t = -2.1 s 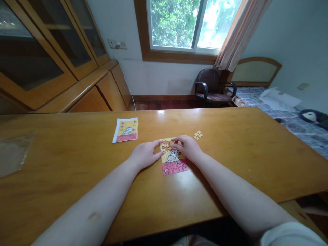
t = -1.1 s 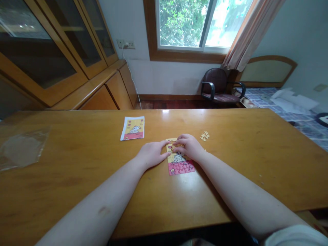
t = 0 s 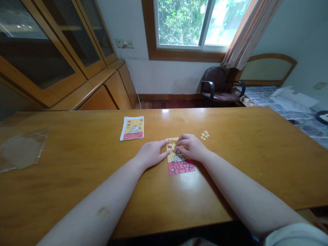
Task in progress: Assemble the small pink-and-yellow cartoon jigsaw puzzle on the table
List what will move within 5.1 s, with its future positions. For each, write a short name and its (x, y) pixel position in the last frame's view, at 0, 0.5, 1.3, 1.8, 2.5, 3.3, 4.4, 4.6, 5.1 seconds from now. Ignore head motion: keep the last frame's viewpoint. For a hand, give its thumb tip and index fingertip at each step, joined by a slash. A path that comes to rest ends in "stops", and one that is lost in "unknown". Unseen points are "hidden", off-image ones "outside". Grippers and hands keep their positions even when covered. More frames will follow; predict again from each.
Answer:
yellow jigsaw piece: hidden hidden (203, 150) (200, 150) (172, 144) stops
right hand: (175, 148)/(175, 148) (177, 149)/(175, 150) (206, 153)/(208, 150) (205, 152)/(199, 150) (173, 147)/(172, 142) (174, 147)/(173, 144) (174, 148)/(174, 146) (175, 148)/(175, 145) (176, 144)/(175, 142)

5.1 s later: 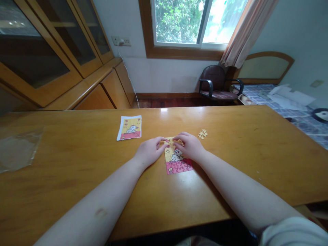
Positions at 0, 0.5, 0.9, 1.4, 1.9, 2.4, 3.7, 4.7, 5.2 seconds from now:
yellow jigsaw piece: (201, 137) (201, 137) (201, 137) (201, 137) (201, 137) hidden (192, 141) (185, 142) (178, 144)
yellow jigsaw piece: (204, 131) (204, 131) (204, 131) (204, 131) (204, 131) hidden (194, 134) hidden hidden
yellow jigsaw piece: (201, 133) (201, 133) (201, 133) (201, 133) (201, 133) hidden (192, 137) hidden hidden
left hand: (167, 145)/(166, 142) (168, 148)/(165, 141) (168, 150)/(166, 141) stops
right hand: (174, 143)/(173, 141) (173, 143)/(172, 142) (173, 145)/(171, 144) (172, 146)/(170, 144) (170, 147)/(168, 144) (197, 129)/(202, 121) (195, 144)/(192, 144) (189, 144)/(186, 143) (180, 144)/(178, 145)

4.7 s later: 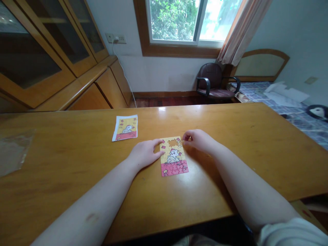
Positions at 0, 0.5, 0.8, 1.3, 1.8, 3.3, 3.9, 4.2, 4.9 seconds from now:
yellow jigsaw piece: (182, 141) (175, 143) stops
yellow jigsaw piece: hidden hidden hidden hidden hidden (194, 138) (192, 142) (191, 143) (181, 141)
right hand: (186, 143)/(184, 142) (177, 143)/(175, 144) (176, 143)/(175, 144) (183, 142)/(178, 143) (183, 146)/(176, 147) (196, 139)/(194, 139) (196, 144)/(194, 144) (196, 144)/(193, 145) (183, 142)/(181, 143)

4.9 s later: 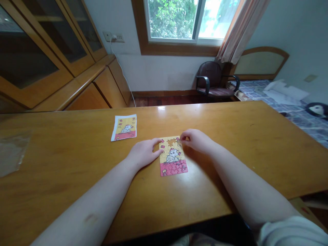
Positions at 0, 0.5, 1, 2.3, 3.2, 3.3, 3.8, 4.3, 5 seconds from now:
yellow jigsaw piece: (180, 140) (169, 141) (170, 142) (170, 141) stops
right hand: (182, 142)/(180, 142) (169, 141)/(168, 140) (171, 144)/(169, 143) (173, 141)/(174, 142) (172, 140)/(169, 139) (170, 141)/(168, 139) (174, 140)/(172, 139) (170, 141)/(170, 142) (170, 139)/(170, 139)

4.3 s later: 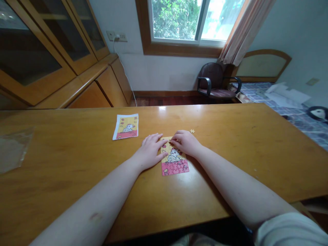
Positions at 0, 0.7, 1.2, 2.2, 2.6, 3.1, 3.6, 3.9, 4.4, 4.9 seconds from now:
yellow jigsaw piece: (192, 131) (192, 131) (192, 131) (192, 131) (192, 131) (192, 131) (192, 131) (192, 132) (186, 130) (177, 135)
right hand: (171, 141)/(171, 142) (171, 139)/(171, 139) (172, 142)/(170, 142) (173, 141)/(171, 142) (177, 141)/(174, 142) (192, 130)/(191, 131) (193, 132)/(192, 132) (193, 133)/(192, 133) (188, 131)/(186, 132) (179, 136)/(176, 134)

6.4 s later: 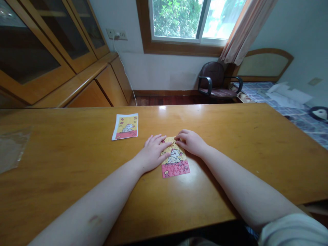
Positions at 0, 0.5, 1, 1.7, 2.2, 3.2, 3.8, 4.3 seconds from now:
yellow jigsaw piece: hidden hidden hidden hidden (190, 137) (186, 137) (179, 144) (175, 145)
right hand: (176, 142)/(175, 140) (176, 142)/(173, 142) (178, 143)/(175, 143) (179, 140)/(176, 139) (191, 138)/(190, 139) (189, 140)/(186, 138) (179, 147)/(179, 149) (178, 149)/(174, 149)

